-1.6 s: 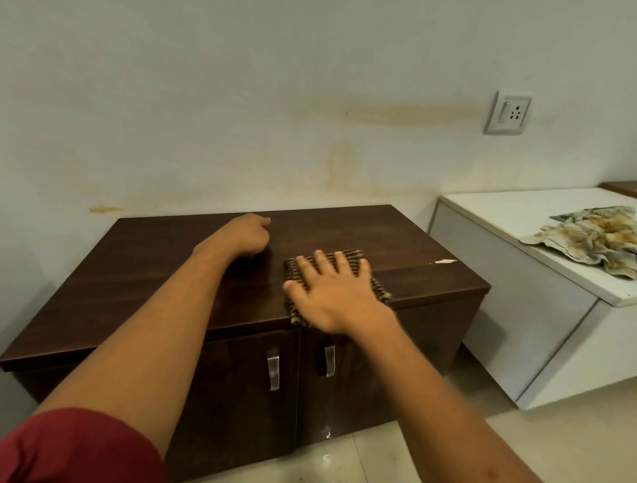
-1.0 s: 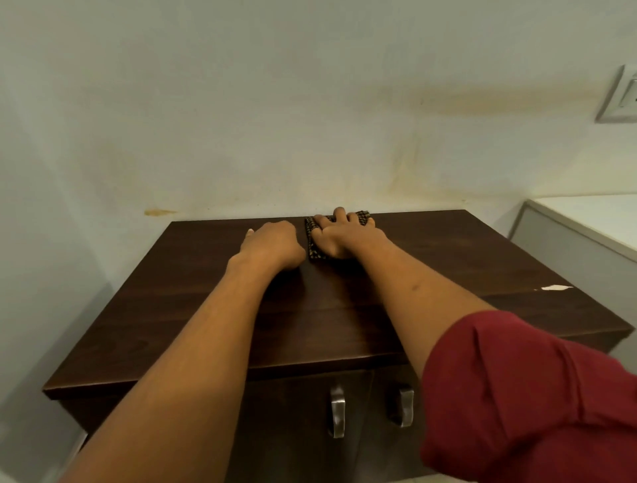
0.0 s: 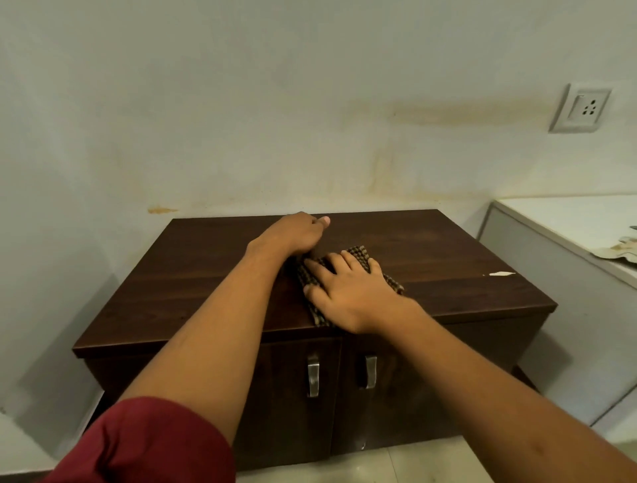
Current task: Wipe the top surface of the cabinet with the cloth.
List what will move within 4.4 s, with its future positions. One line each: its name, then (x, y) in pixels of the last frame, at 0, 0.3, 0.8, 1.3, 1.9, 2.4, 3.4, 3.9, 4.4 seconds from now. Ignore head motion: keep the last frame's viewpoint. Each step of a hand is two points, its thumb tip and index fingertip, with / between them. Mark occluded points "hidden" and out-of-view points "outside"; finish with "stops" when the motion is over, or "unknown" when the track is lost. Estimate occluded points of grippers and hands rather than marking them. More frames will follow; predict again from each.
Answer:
brown checkered cloth: (346, 282) (358, 277) (347, 222) (361, 256) (407, 253) (414, 221) (471, 258) (482, 282) (360, 286)
left hand: (326, 218)/(316, 227) (319, 220)/(313, 223) (324, 236)/(317, 228) (330, 207)/(316, 214) (370, 233)/(354, 228) (385, 232)/(368, 224) (373, 241)/(353, 229) (275, 233)/(259, 225) (143, 245)/(137, 265)
right hand: (308, 283)/(307, 257) (325, 277)/(317, 252) (327, 220)/(329, 208) (322, 252)/(324, 233) (378, 245)/(374, 229) (394, 217)/(393, 204) (441, 249)/(444, 231) (440, 268)/(447, 249) (308, 279)/(326, 255)

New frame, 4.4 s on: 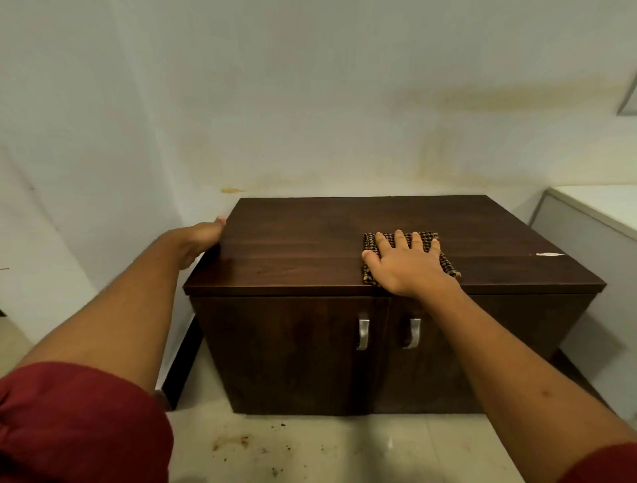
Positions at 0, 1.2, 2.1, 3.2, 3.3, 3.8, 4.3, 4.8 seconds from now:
brown checkered cloth: (406, 258) (222, 258) (242, 240) (250, 215) (249, 226) (278, 255) (311, 213) (313, 207)
left hand: (224, 216)/(215, 235) (147, 229)/(170, 254) (185, 200)/(205, 227) (187, 190)/(212, 216) (188, 187)/(205, 213) (241, 181)/(240, 202) (274, 190)/(266, 211) (251, 177)/(249, 197)
right hand: (361, 249)/(375, 231) (179, 263)/(191, 252) (204, 239)/(214, 223) (220, 216)/(229, 204) (213, 226)/(223, 212) (249, 250)/(249, 233) (286, 207)/(291, 197) (283, 204)/(293, 194)

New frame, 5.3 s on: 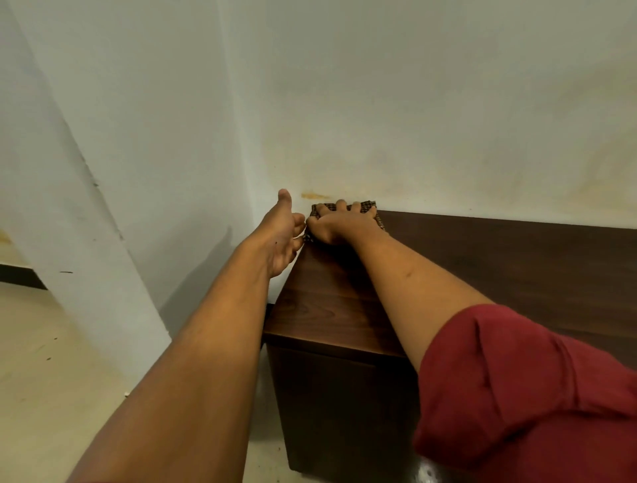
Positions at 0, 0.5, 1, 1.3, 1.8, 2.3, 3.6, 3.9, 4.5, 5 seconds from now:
brown checkered cloth: (344, 220) (334, 232) (335, 304) (505, 300) (460, 317) outside outside outside (537, 263) (415, 300)
left hand: (286, 192)/(300, 220) (266, 194)/(279, 220) (306, 189)/(305, 217) (358, 229)/(333, 243) (382, 224)/(353, 238) (407, 227)/(375, 240) (477, 227)/(448, 224) (464, 214)/(427, 220) (308, 250)/(308, 247) (232, 344)/(247, 333)
right hand: (311, 217)/(322, 203) (298, 232)/(304, 216) (287, 306)/(286, 272) (475, 289)/(473, 261) (408, 308)/(406, 271) (624, 299)/(627, 276) (593, 235)/(595, 221) outside (479, 254)/(484, 234) (360, 296)/(358, 266)

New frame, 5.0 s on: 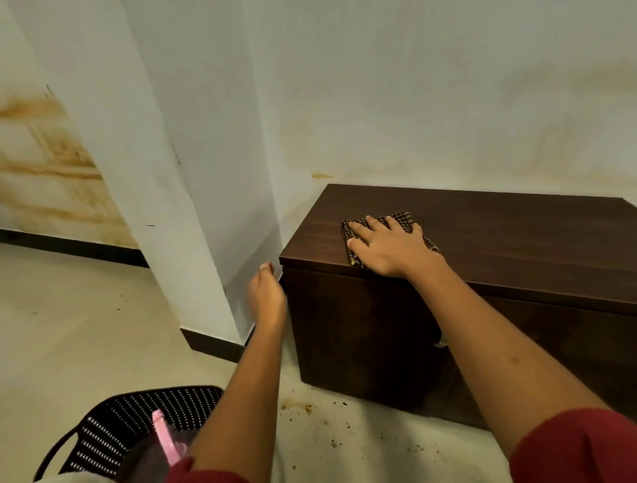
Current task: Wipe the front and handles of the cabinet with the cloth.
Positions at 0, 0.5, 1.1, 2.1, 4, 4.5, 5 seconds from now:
brown checkered cloth: (388, 240) (530, 278) (344, 264) (322, 284) (334, 307) (330, 374) (321, 311)
left hand: (264, 267)/(274, 265) (278, 296)/(293, 295) (276, 295)/(291, 288) (258, 361)/(273, 351) unknown
right hand: (348, 235)/(350, 219) (483, 254)/(492, 244) (306, 264)/(319, 244) (299, 306)/(283, 278) (310, 321)/(299, 296) (321, 399)/(299, 380) (314, 328)/(298, 300)

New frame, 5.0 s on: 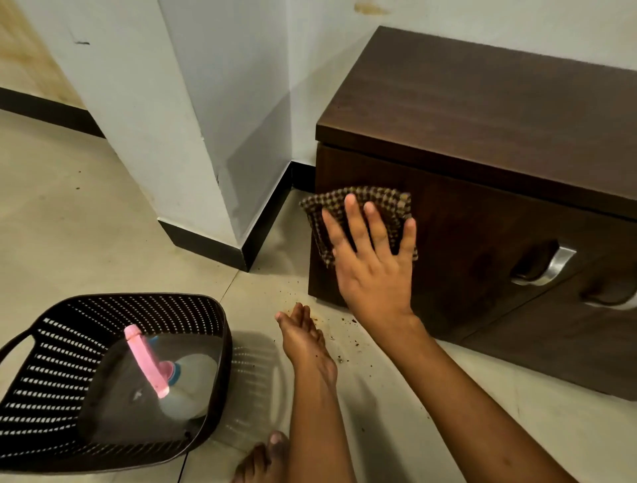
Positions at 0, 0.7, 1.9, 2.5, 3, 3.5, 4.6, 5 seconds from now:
brown checkered cloth: (361, 221) (424, 215) (435, 276) (451, 321) (420, 317) (392, 313) (530, 289) (556, 274)
left hand: (282, 315)/(304, 304) (272, 305)/(295, 291) (284, 298)/(307, 284) (276, 304)/(300, 292) (291, 307)/(313, 296) (288, 308)/(311, 298) (325, 294)/(348, 284) (317, 302)/(339, 290)
right hand: (345, 243)/(332, 202) (392, 228)/(426, 190) (430, 279)/(488, 280) (432, 330)/(477, 335) unknown

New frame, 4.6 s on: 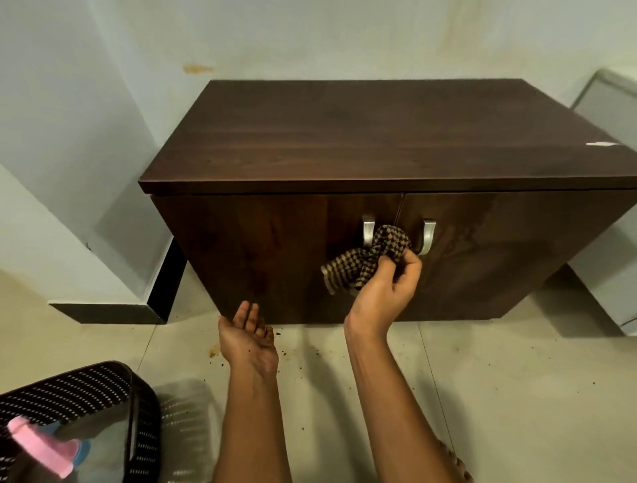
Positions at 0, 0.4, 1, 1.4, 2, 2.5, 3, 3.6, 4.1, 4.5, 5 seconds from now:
brown checkered cloth: (368, 259) (373, 242) (374, 239) (371, 239) (362, 275) (376, 250) (389, 168) (203, 169) (241, 209) (392, 293) (465, 242)
left hand: (225, 318)/(250, 302) (218, 328)/(242, 310) (233, 323)/(256, 306) (226, 317)/(251, 299) (227, 323)/(250, 306) (232, 308)/(251, 296) (237, 292)/(245, 285) (226, 286)/(233, 276) (231, 305)/(236, 296) (280, 305)/(282, 296) (340, 301)/(351, 297)
right hand: (386, 257)/(394, 245) (356, 242)/(373, 229) (356, 237)/(371, 221) (369, 229)/(386, 224) (351, 273)/(365, 269) (379, 236)/(394, 221) (368, 145)/(381, 129) (125, 173)/(166, 140) (249, 251)/(212, 223) (404, 320)/(371, 293) (449, 246)/(459, 227)

